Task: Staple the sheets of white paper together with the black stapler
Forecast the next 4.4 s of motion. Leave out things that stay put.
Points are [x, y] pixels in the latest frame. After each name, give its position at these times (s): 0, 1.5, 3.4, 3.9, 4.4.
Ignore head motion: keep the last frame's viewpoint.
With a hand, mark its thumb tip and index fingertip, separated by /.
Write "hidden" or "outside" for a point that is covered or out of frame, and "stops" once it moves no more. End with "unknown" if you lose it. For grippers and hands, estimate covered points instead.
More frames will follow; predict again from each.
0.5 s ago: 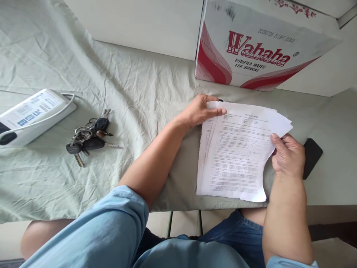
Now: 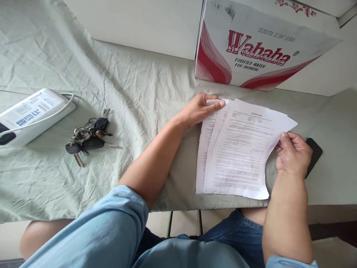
stack of white printed paper sheets: [239, 149] [290, 97] [284, 112] [276, 108] [274, 107]
left hand: [235, 101]/[213, 112] [211, 79]/[208, 107] unknown
right hand: [279, 132]/[282, 135] [286, 142]/[306, 131] [295, 148]/[332, 129] [280, 144]/[300, 124] [280, 133]/[293, 126]

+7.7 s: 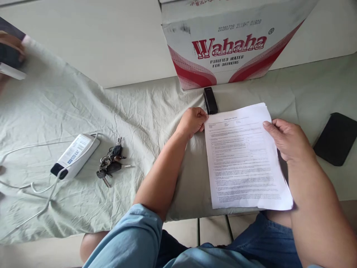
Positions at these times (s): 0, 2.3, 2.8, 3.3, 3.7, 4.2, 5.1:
stack of white printed paper sheets: [244, 159] [255, 164] [247, 138] [237, 146] [240, 147] [238, 149] [237, 143]
left hand: [206, 118]/[207, 119] [199, 115]/[215, 103] [194, 88]/[205, 106] [213, 108]/[202, 110] [210, 106]/[196, 115] [202, 92]/[197, 112] [193, 83]/[203, 107]
right hand: [259, 122]/[262, 131] [264, 155]/[266, 149] [262, 138]/[263, 130] [255, 131]/[260, 128] [264, 127]/[275, 125] [264, 127]/[274, 126] unknown

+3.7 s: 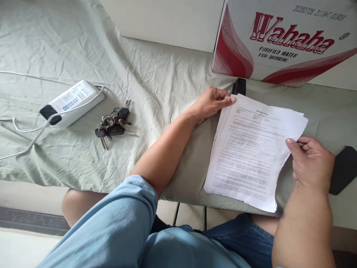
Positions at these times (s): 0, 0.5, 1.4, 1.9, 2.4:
stack of white printed paper sheets: [251, 151] [248, 152] [252, 146] [254, 142] [255, 143]
left hand: [237, 99]/[219, 104] [238, 81]/[222, 101] [234, 66]/[231, 98] [237, 75]/[241, 98] [233, 95]/[239, 97]

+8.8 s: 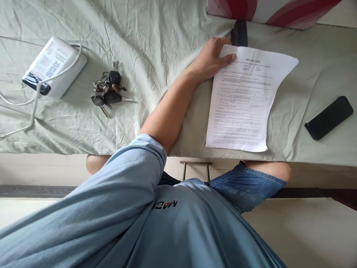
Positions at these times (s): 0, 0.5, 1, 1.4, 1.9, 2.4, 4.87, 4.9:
stack of white printed paper sheets: [244, 98] [244, 99] [244, 100] [257, 72] [306, 69] [268, 89] [255, 127] [256, 124]
black stapler: [240, 34] [240, 34] [240, 34] [240, 34] [240, 34] [240, 34] [239, 44] [239, 43]
left hand: [239, 58]/[230, 62] [238, 55]/[230, 62] [247, 47]/[230, 57] [241, 3]/[232, 33] [229, 73]/[227, 63] [240, 61]/[225, 69] [227, 47]/[238, 49] [230, 41]/[236, 49]

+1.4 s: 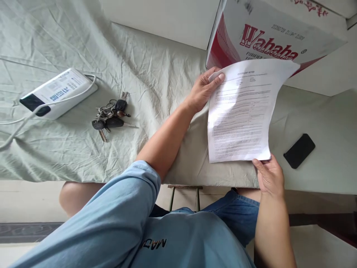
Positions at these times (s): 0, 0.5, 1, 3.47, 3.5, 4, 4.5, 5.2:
stack of white printed paper sheets: [244, 112] [278, 117] [253, 125] [244, 155] [246, 152] [243, 138] [241, 136] [235, 136]
black stapler: [229, 83] [229, 83] [229, 83] [230, 92] [230, 92] [235, 79] stops
left hand: [231, 71]/[224, 83] [223, 111]/[221, 103] [231, 104]/[219, 106] [221, 91]/[229, 93] [223, 87]/[227, 93] [233, 107]/[220, 108] [235, 95]/[216, 101] [233, 94]/[224, 101]
right hand: [252, 156]/[259, 148] [299, 149]/[310, 142] [267, 152]/[271, 145] [264, 128]/[263, 132] [266, 126]/[265, 129] [269, 120]/[269, 121] [270, 120]/[272, 124] [265, 119]/[266, 123]

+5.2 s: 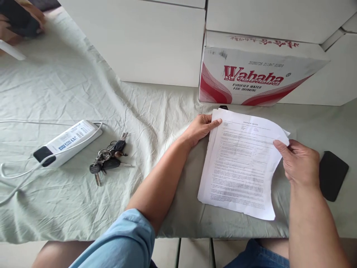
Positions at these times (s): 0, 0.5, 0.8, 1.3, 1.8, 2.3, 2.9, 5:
stack of white printed paper sheets: [241, 164] [248, 166] [250, 166] [248, 161] [245, 146] [253, 116] [271, 115] [247, 179]
left hand: [228, 122]/[221, 128] [230, 122]/[218, 132] [231, 128]/[219, 132] [229, 128]/[221, 131] [222, 116]/[217, 120] [209, 104]/[209, 104] [212, 117]/[208, 117] [213, 132]/[218, 126]
right hand: [271, 141]/[274, 144] [278, 141]/[277, 136] [279, 140]/[279, 136] [284, 138]/[285, 137] [277, 136]/[279, 132] [276, 141]/[284, 135] [293, 141]/[295, 140] [255, 151]/[266, 161]

